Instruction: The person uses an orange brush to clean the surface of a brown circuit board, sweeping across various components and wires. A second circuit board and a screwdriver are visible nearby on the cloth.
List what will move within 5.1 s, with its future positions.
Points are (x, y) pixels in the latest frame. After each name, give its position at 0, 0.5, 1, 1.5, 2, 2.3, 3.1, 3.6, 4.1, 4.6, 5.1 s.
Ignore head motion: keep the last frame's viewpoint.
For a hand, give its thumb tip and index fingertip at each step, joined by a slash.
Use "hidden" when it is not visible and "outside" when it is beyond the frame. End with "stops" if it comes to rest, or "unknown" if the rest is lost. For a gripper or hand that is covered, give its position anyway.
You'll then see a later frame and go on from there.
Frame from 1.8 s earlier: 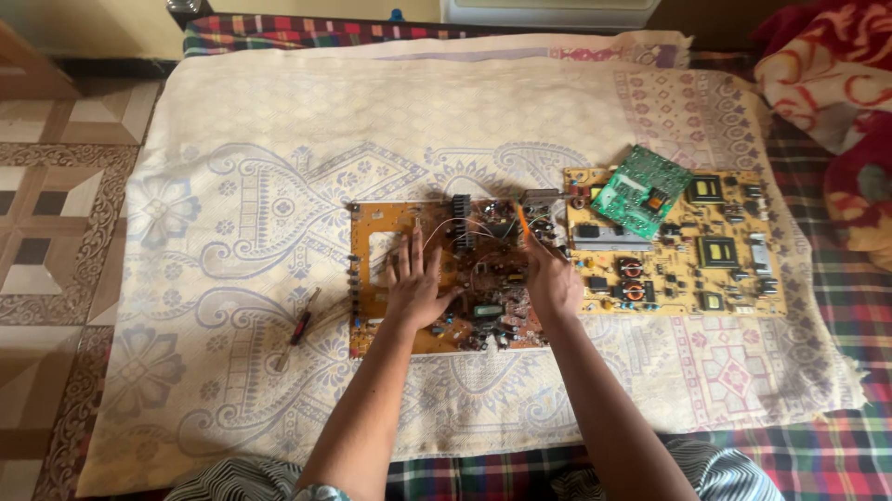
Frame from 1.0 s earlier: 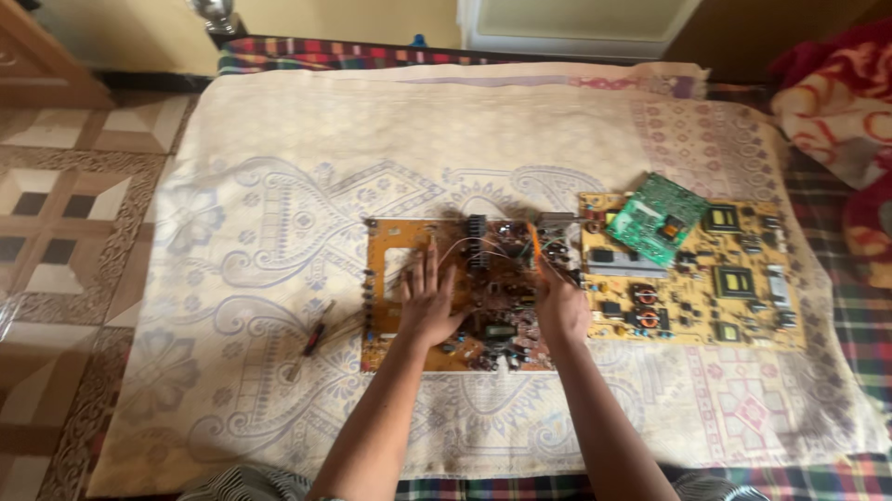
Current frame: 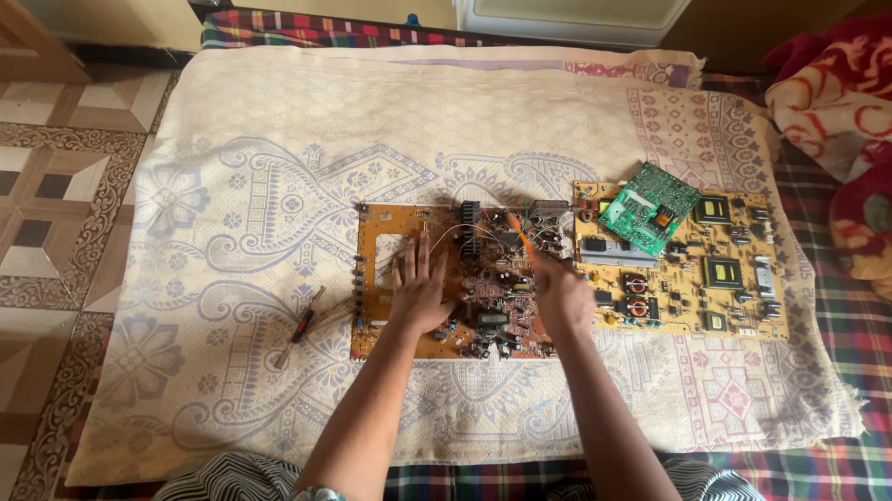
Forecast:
orange toothbrush: (525, 241) (545, 226) (590, 249) (587, 232) (569, 247) (544, 287) (540, 265) (540, 266) (528, 276) (533, 287) (528, 285)
right hand: (542, 268)/(537, 253) (563, 263)/(559, 239) (616, 256)/(605, 248) (618, 240)/(599, 237) (598, 267)/(583, 257) (555, 326)/(551, 301) (549, 299)/(546, 279) (548, 300)/(545, 279) (540, 313)/(535, 291) (546, 318)/(539, 298) (538, 316)/(532, 293)

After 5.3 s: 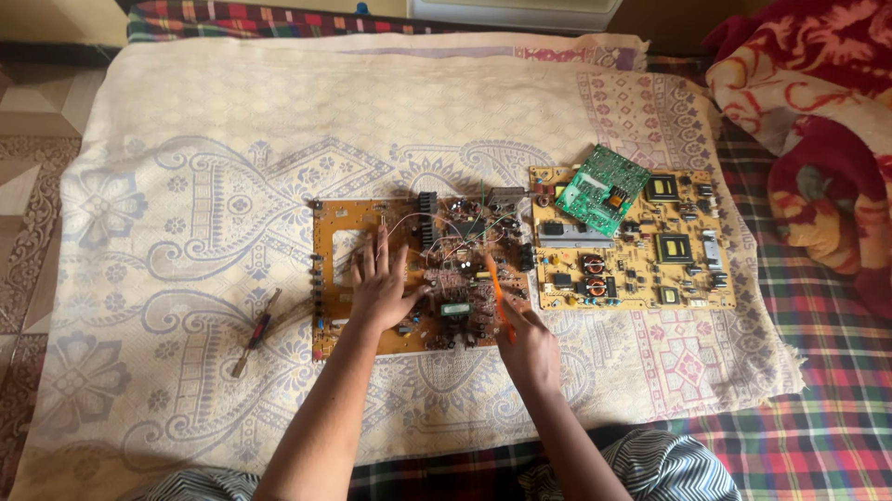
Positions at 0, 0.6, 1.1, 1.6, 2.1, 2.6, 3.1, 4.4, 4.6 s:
orange toothbrush: (496, 285) (500, 278) (515, 279) (533, 289) (528, 285) (525, 294) (517, 294) (531, 279) (544, 282)
right hand: (510, 328)/(506, 303) (511, 315)/(509, 291) (523, 317)/(523, 289) (544, 317)/(543, 297) (536, 312)/(536, 292) (533, 329)/(532, 307) (527, 332)/(524, 310) (564, 280)/(549, 276) (580, 293)/(562, 284)

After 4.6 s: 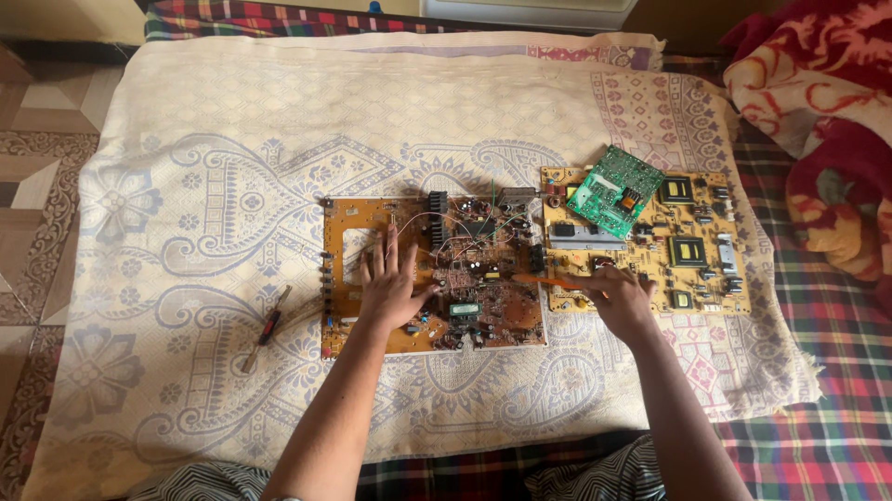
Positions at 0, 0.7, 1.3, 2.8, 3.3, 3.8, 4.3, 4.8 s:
orange toothbrush: (552, 281) (527, 288) (523, 291) (502, 296) (508, 286) (500, 295) (520, 320) (538, 309)
right hand: (589, 293)/(571, 284) (551, 290)/(545, 284) (546, 293)/(538, 286) (528, 305)/(520, 296) (530, 291)/(522, 285) (531, 314)/(521, 302) (535, 334)/(530, 320) (562, 316)/(562, 309)

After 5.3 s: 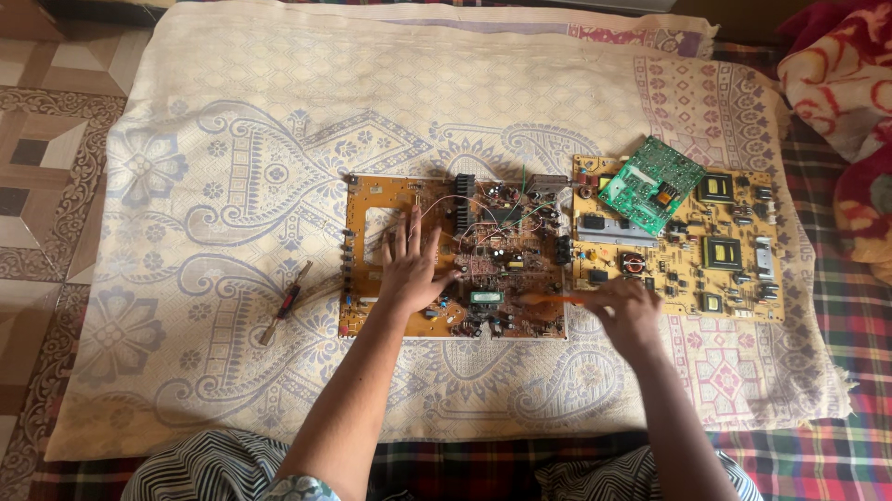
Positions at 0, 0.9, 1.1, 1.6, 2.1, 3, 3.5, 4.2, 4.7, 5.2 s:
orange toothbrush: (562, 299) (574, 322) (546, 331) (565, 306) (502, 284) (511, 282) (503, 280) (412, 250) (403, 301) (412, 297)
left hand: (457, 277)/(436, 225) (456, 275)/(436, 226) (456, 275)/(435, 225) (458, 274)/(435, 224) (456, 273)/(434, 223) (457, 276)/(437, 227) (456, 262)/(436, 228) (397, 272)/(408, 272) (386, 296)/(394, 293) (403, 294)/(401, 289)
right hand: (583, 297)/(575, 291) (599, 330)/(590, 316) (583, 340)/(575, 327) (590, 325)/(587, 324) (515, 319)/(513, 296) (551, 291)/(519, 281) (541, 275)/(507, 274) (479, 310)/(484, 279) stops

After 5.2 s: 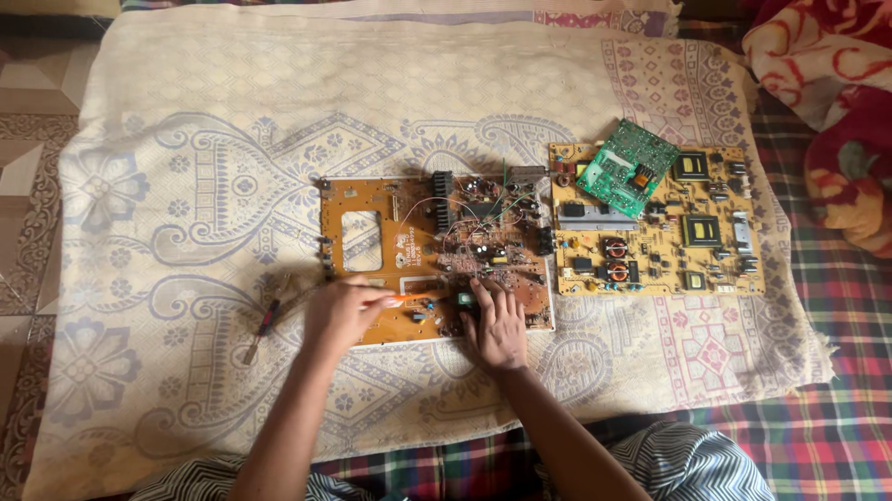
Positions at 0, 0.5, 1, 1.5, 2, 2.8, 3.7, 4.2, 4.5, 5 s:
orange toothbrush: (399, 299) (403, 279) (397, 230) (413, 246) (397, 229) (380, 217) (317, 252) (320, 267) (325, 269) (324, 294)
left hand: (389, 298)/(387, 292) (392, 283)/(389, 281) (369, 251)/(393, 219) (396, 271)/(409, 238) (379, 253)/(390, 223) (364, 245)/(372, 212) (307, 290)/(310, 256) (311, 301)/(314, 272) (320, 302)/(320, 268) (317, 334)/(317, 287)

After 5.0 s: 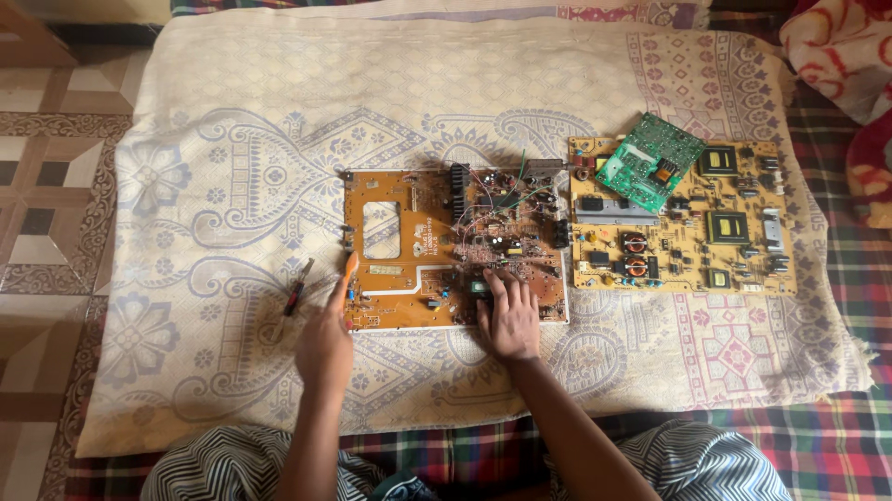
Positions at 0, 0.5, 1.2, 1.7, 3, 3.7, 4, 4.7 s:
orange toothbrush: (343, 284) (352, 317) (393, 313) (405, 304) (411, 312) (410, 287) (407, 280) (499, 305)
left hand: (334, 321)/(336, 277) (344, 345)/(350, 306) (375, 333)/(400, 297) (383, 321)/(409, 289) (395, 320)/(396, 321) (401, 303)/(401, 291) (420, 291)/(427, 282) (426, 318)/(413, 282)
right hand: (482, 301)/(491, 270) (483, 302)/(491, 270) (481, 300)/(490, 269) (483, 301)/(493, 270) (481, 301)/(491, 272) (479, 296)/(492, 265) (431, 312)/(428, 283) (526, 308)/(523, 307)

